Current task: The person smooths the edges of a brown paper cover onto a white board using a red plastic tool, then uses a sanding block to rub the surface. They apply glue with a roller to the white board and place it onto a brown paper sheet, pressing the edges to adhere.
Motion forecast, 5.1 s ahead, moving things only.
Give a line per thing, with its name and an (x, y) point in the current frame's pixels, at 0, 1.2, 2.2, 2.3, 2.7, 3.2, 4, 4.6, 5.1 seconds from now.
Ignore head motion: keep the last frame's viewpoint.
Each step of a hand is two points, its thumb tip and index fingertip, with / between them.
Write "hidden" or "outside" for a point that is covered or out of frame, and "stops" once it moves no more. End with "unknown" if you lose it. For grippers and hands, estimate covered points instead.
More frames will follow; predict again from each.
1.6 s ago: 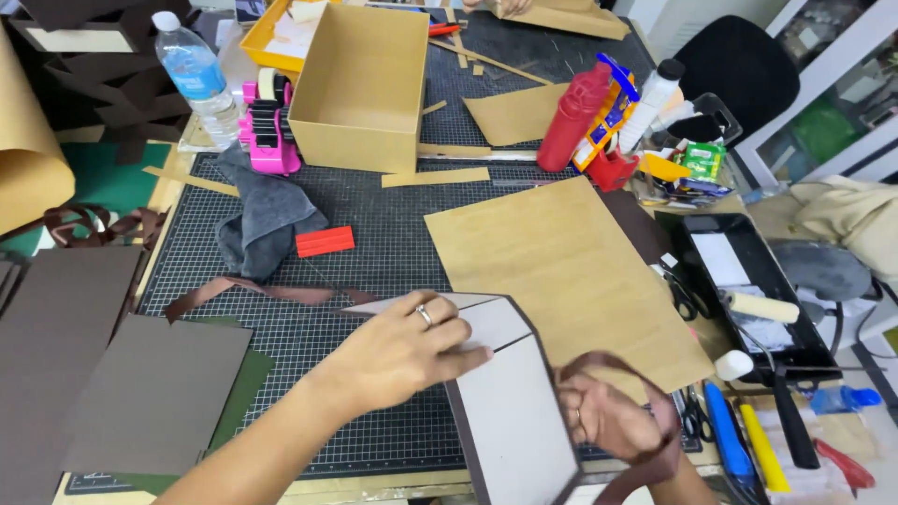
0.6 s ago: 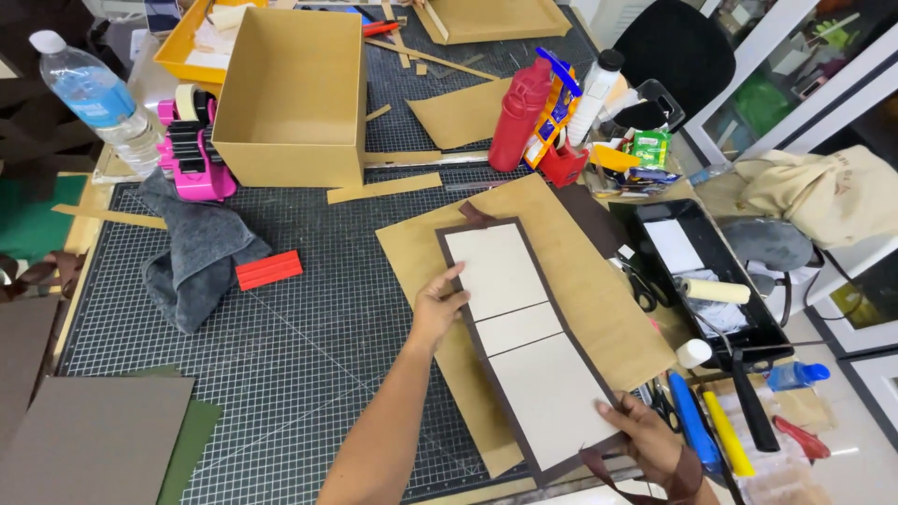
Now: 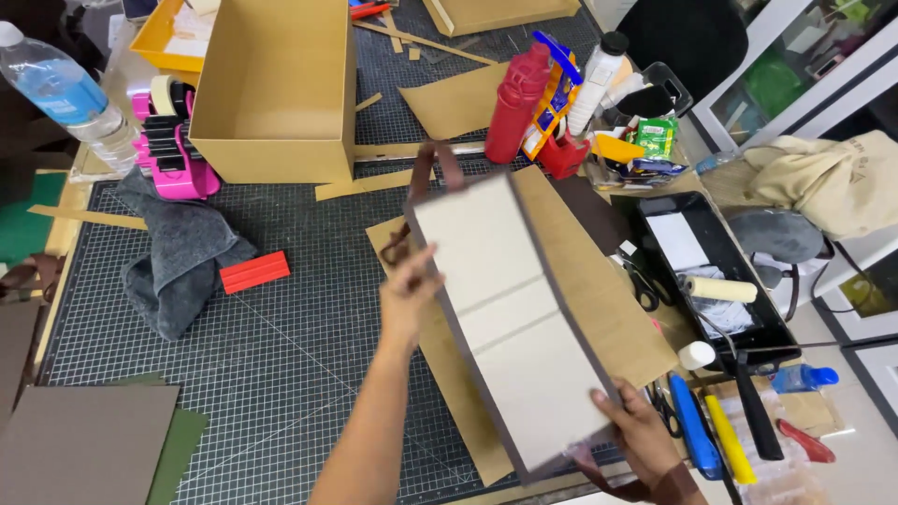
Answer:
white board with brown edges and ribbons: (511, 323) (528, 347) stops
glue roller with black handle: (721, 289) (721, 289) (759, 256) (722, 247) (698, 227) (728, 280) (736, 295) (729, 279) (748, 317)
left hand: (442, 280)/(433, 246) (518, 375)/(507, 331) (716, 378)/(728, 384) (718, 376)/(730, 381) (718, 377)/(729, 380) (751, 377)/(748, 381) (732, 375)/(736, 379) (736, 374)/(739, 379) (721, 379)/(734, 383)
right hand: (596, 395)/(591, 384) outside (834, 369)/(819, 335) (792, 342)/(778, 311) (776, 291)/(759, 273) (825, 339)/(801, 323) (820, 358)/(795, 339) (811, 353)/(789, 334) (860, 371)/(828, 355)

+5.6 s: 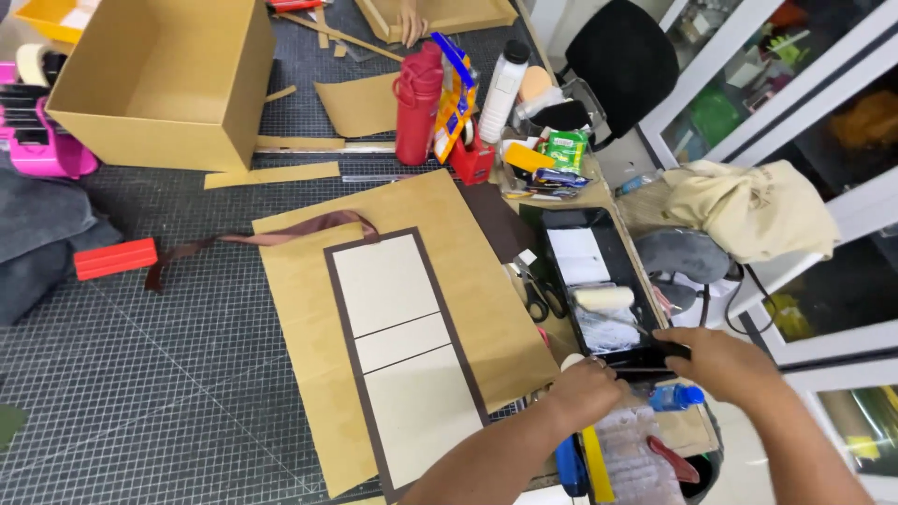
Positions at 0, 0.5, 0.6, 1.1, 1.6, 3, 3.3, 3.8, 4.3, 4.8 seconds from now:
glue roller with black handle: (603, 299) (589, 252) (519, 262) (410, 286) (410, 313) (382, 252) (386, 255) (369, 227) (380, 247) (366, 228)
left hand: (601, 393)/(611, 396) (556, 423)/(580, 410) (493, 422)/(505, 410) (390, 435)/(391, 384) stops
right hand: (672, 362)/(657, 338) (641, 381)/(640, 343) (587, 392)/(591, 350) (454, 389)/(449, 352) (451, 407)/(455, 378) (436, 310)/(430, 290) (441, 311)/(435, 291) (422, 288)/(417, 267) (438, 303)/(430, 281) (412, 292)/(409, 269)

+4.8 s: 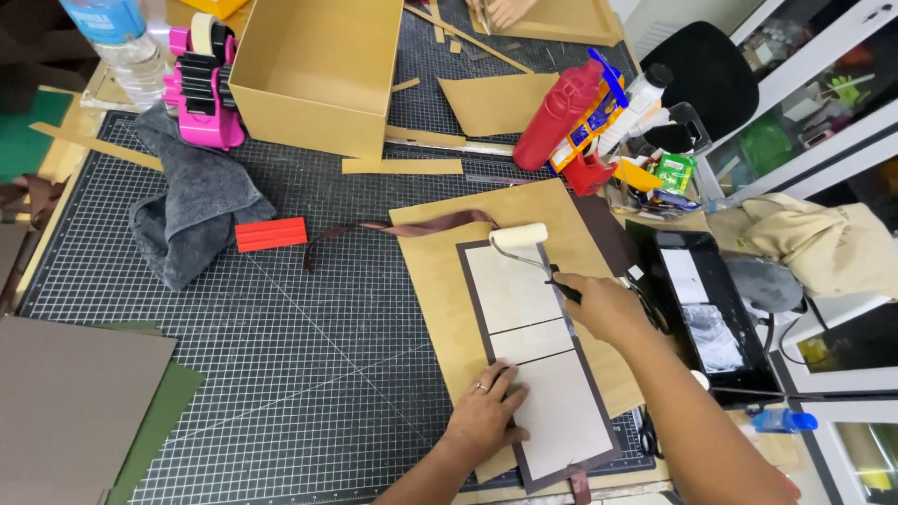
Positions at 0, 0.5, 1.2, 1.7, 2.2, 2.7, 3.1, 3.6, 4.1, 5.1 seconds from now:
glue roller with black handle: (519, 236) (516, 249) (507, 247) (496, 254) (490, 268) (475, 244) (480, 263) (472, 242) (478, 260) (510, 337)
left hand: (529, 435)/(526, 386) (532, 435)/(527, 385) (532, 434)/(527, 385) (530, 435)/(527, 387) (532, 435)/(528, 386) (531, 434)/(526, 386) (532, 435)/(527, 386) (531, 431)/(526, 384) (530, 431)/(533, 397) (540, 452)/(538, 413)
right hand: (569, 301)/(556, 278) (577, 307)/(560, 286) (562, 308)/(545, 284) (548, 319)/(533, 294) (549, 330)/(532, 303) (529, 312)/(515, 284) (540, 327)/(525, 301) (524, 305)/(510, 281) (533, 331)/(517, 304) (576, 423)/(558, 388)

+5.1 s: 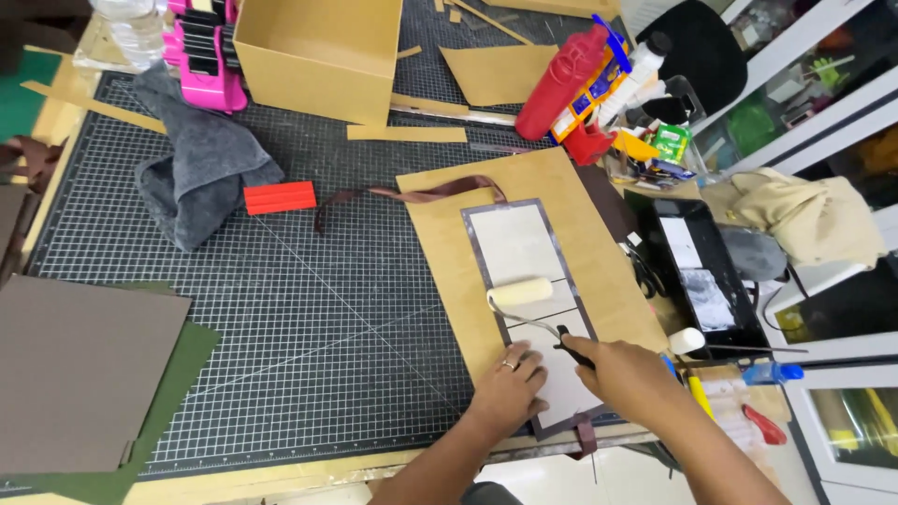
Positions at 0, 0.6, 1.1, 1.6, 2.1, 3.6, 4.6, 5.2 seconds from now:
glue roller with black handle: (521, 293) (522, 294) (515, 277) (520, 289) (518, 287) (483, 207) (495, 229) (522, 295)
right hand: (586, 370)/(567, 340) (591, 371)/(571, 343) (577, 344)/(560, 319) (587, 362)/(567, 336) (587, 364)/(566, 335) (536, 262)/(522, 243) (547, 295)/(531, 272) (592, 367)/(569, 339)

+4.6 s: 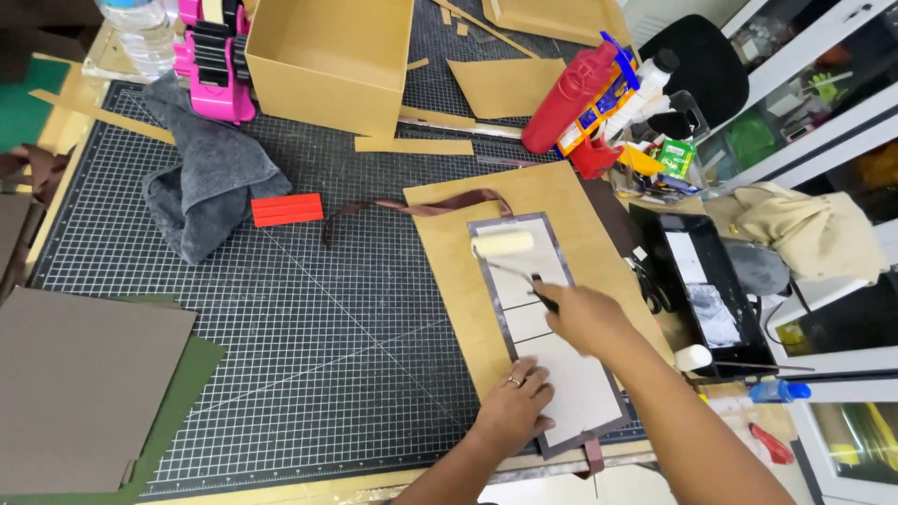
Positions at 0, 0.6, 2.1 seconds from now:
glue roller with black handle: (502, 244) (529, 312) (570, 299)
right hand: (555, 312)/(537, 288) (600, 387)/(576, 357) (643, 370)/(614, 343)

